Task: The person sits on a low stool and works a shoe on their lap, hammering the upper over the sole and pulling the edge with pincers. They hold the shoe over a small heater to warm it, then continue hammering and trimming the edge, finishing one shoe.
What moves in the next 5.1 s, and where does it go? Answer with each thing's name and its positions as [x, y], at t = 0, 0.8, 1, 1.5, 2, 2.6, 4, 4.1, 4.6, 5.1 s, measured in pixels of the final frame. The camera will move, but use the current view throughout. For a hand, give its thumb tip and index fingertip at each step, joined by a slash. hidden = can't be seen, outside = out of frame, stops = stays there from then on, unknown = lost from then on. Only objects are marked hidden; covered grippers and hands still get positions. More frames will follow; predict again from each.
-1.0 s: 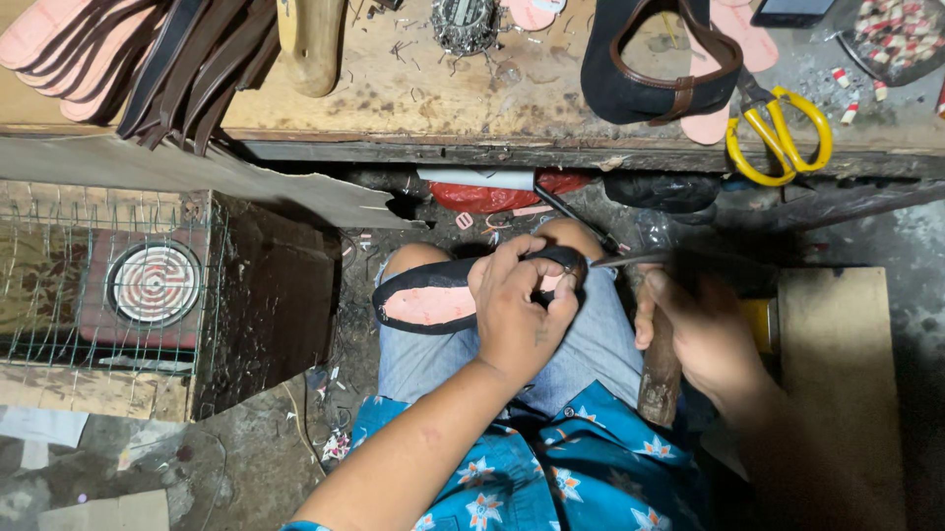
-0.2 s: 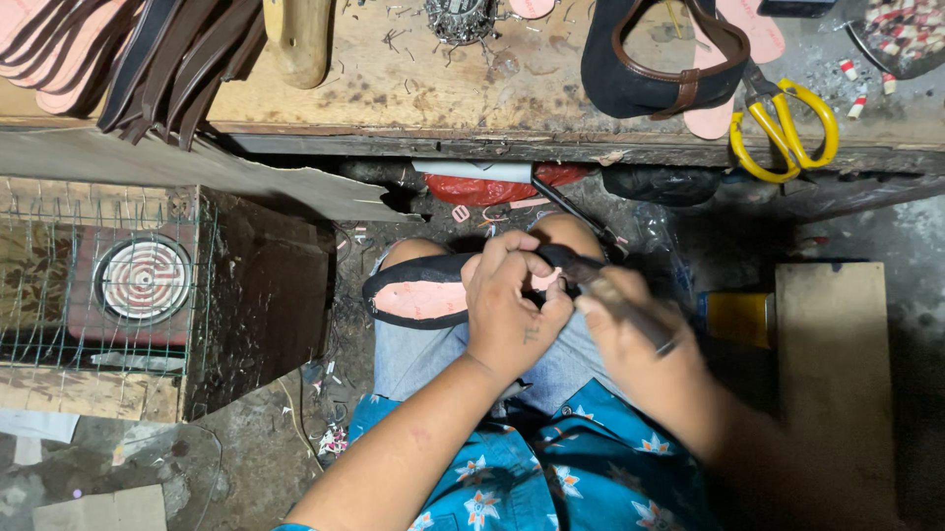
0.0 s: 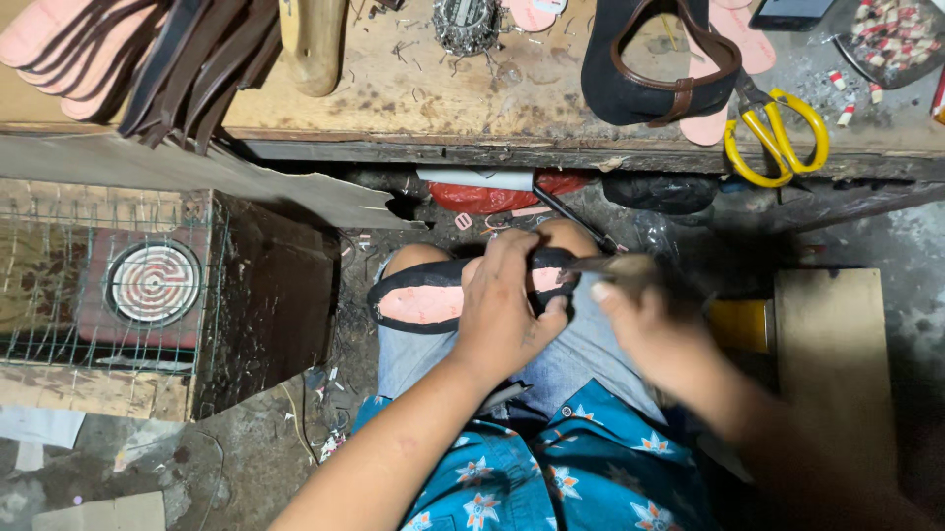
wooden-handled hammer: [635, 283] [609, 302] [628, 283] [679, 289] [640, 295] [580, 325] [620, 303] [673, 297] [700, 352] [652, 319]
left hand: [559, 304]/[539, 246] [557, 310]/[555, 259] [540, 315]/[530, 243] [527, 315]/[525, 255] [525, 307]/[524, 244] [524, 311]/[521, 251] [526, 315]/[502, 268] [527, 312]/[501, 269] [532, 318]/[512, 253] [529, 320]/[510, 253]
right hand: [601, 281]/[604, 293] [578, 300]/[589, 287] [582, 291]/[596, 260] [637, 317]/[663, 312] [612, 301]/[617, 287] [594, 331]/[607, 338] [589, 344]/[600, 304] [585, 342]/[596, 307] [616, 349]/[619, 311] [618, 350]/[640, 331]

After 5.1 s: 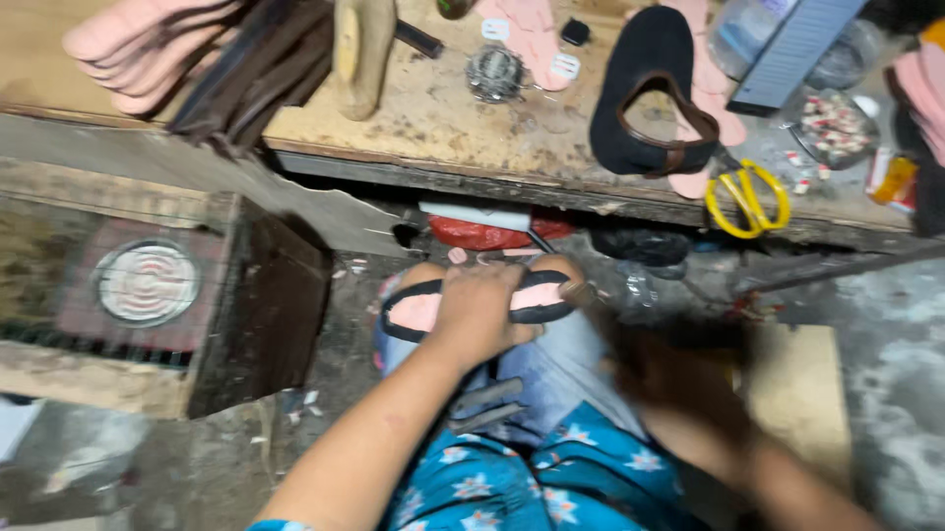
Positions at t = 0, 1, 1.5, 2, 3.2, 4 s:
black shoe with pink insole on a wooden last: [480, 305] [463, 312] [371, 300] [410, 381] [418, 355] [442, 371]
wooden-handled hammer: [642, 342] [592, 321] [621, 299] [589, 309] [629, 315] [563, 336]
left hand: [533, 336]/[520, 274] [485, 341]/[458, 267] [390, 333]/[360, 241] [365, 310]/[426, 292] [409, 395]/[447, 308] [409, 355]/[454, 316]
right hand: [612, 368]/[630, 354] [586, 375]/[580, 308] [641, 348]/[630, 329] [597, 352]/[576, 340] [614, 385]/[603, 340] [494, 406]/[515, 350]

